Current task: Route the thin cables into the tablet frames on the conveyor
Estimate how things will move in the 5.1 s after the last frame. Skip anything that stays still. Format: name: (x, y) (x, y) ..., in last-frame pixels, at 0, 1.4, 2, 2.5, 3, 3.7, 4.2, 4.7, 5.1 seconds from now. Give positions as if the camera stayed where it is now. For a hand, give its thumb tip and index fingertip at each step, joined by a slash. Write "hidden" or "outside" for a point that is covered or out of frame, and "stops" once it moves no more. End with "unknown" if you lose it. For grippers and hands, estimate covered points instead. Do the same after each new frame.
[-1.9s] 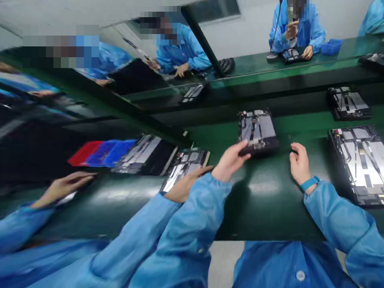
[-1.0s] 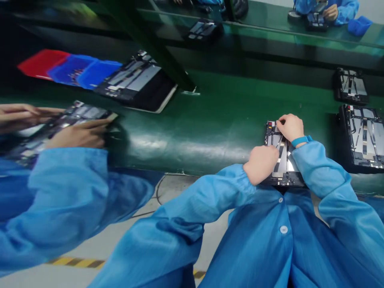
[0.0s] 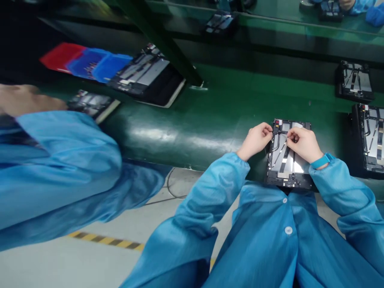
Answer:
left hand: (269, 136)/(271, 134) (274, 137)/(266, 133) (272, 132)/(272, 134) (274, 130)/(272, 134) (281, 143)/(278, 141) (289, 137)/(287, 135) (298, 136)/(299, 137) (298, 133)/(299, 137) (304, 132)/(302, 134)
right hand: (290, 139)/(286, 138) (287, 142)/(284, 142) (289, 144)/(285, 141) (290, 145)/(286, 141) (300, 132)/(296, 130) (305, 137)/(310, 135) (307, 137)/(312, 136) (309, 137)/(316, 136) (304, 130)/(311, 129)

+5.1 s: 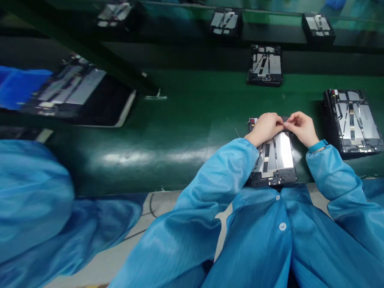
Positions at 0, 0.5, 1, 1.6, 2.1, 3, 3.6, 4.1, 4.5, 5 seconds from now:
left hand: (283, 127)/(282, 129) (281, 126)/(280, 127) (280, 126)/(279, 129) (238, 147)/(246, 143) (237, 155)/(223, 130) (253, 156)/(248, 143) (253, 153)/(247, 141) (252, 147)/(247, 137) (252, 147)/(246, 137) (254, 135)/(247, 128)
right hand: (283, 125)/(289, 122) (283, 129)/(289, 123) (283, 130)/(290, 123) (276, 130)/(277, 123) (261, 158)/(254, 159) (255, 145)/(250, 146) (255, 145)/(251, 146) (254, 137)/(250, 138) (254, 136)/(250, 136) (259, 129)/(255, 127)

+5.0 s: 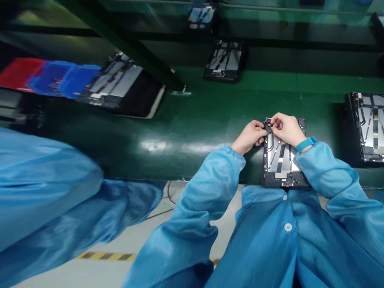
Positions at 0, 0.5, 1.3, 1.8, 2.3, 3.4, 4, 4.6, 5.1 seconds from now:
black tablet frame with silver panel: (286, 153) (284, 152) (175, 128) (169, 118) (164, 108) (164, 108) (164, 108) (164, 108) hidden
black tablet frame with silver panel: (225, 61) (225, 61) (225, 61) hidden hidden (289, 157) stops
left hand: (268, 133)/(262, 126) (270, 133)/(266, 131) (174, 87)/(173, 81) unknown
right hand: (274, 128)/(270, 125) (295, 131)/(301, 116) (285, 129)/(284, 124) (278, 132)/(278, 126) (283, 124)/(282, 120) (292, 125)/(285, 123) (292, 126)/(288, 126) (286, 128)/(282, 128) (287, 139)/(284, 142)

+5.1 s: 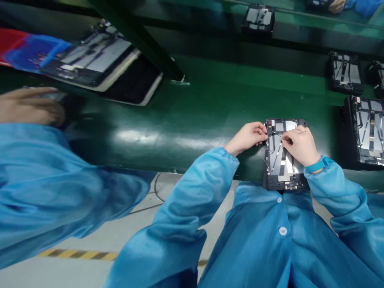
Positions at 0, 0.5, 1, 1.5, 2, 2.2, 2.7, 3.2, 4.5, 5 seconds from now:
left hand: (268, 138)/(266, 133) (268, 132)/(269, 134) (268, 129)/(270, 134) (279, 144)/(279, 138) (295, 132)/(295, 134) (295, 131)/(296, 134) (296, 131)/(296, 134) (301, 128)/(299, 130) (260, 151)/(265, 151) (270, 164)/(267, 142)
right hand: (286, 138)/(282, 141) (288, 140)/(284, 140) (293, 137)/(293, 135) (299, 134)/(295, 134) (304, 132)/(307, 132) (305, 132)/(307, 133) (308, 132)/(310, 133) (303, 127)/(310, 122) (267, 160)/(265, 159) (272, 152)/(268, 155)

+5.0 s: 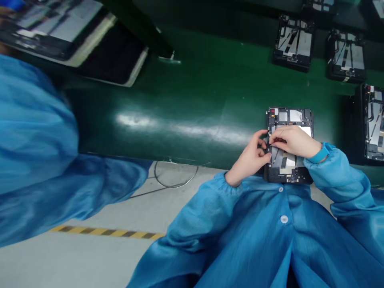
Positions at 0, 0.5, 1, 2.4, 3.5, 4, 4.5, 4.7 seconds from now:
black tablet frame with silver panel: (290, 146) (289, 144) (290, 146) (290, 145) (158, 99) stops
black tablet frame with silver panel: (294, 43) (294, 43) (294, 43) (294, 43) (294, 43) (227, 1) outside outside
black tablet frame with silver panel: (347, 56) (347, 56) (347, 56) (347, 56) (347, 56) (291, 36) (282, 24) (313, 23)
left hand: (271, 156)/(269, 132) (270, 152)/(267, 132) (271, 145)/(268, 131) (273, 122)/(266, 116) (230, 61)/(226, 57) (230, 41)/(222, 40) unknown
right hand: (273, 144)/(269, 146) (273, 136)/(268, 139) (272, 134)/(267, 137) (282, 116)/(276, 112) (226, 109)/(228, 100) (303, 59)/(305, 62) (301, 42)/(299, 49) (323, 51)/(324, 62)

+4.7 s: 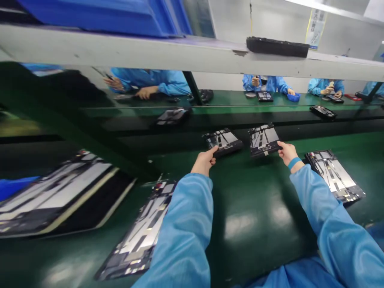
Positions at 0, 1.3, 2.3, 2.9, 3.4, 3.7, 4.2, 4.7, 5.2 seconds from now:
black tablet frame with silver panel: (223, 142) (278, 224) stops
black tablet frame with silver panel: (264, 140) (321, 173) stops
left hand: (222, 145)/(213, 151) (269, 254)/(260, 258) (241, 211)/(240, 211) (253, 210)/(252, 208) (256, 212)/(252, 208) (253, 210)/(251, 209) (254, 204)/(255, 208) (253, 204)/(251, 195) (269, 210)/(266, 205)
right hand: (276, 140)/(280, 144) (279, 195)/(278, 191) (268, 194)/(268, 195) (266, 202)/(263, 208) (267, 203)/(262, 209) (269, 207)/(265, 214) (273, 206)/(269, 210) (279, 186)/(277, 185) (282, 196)/(279, 197)

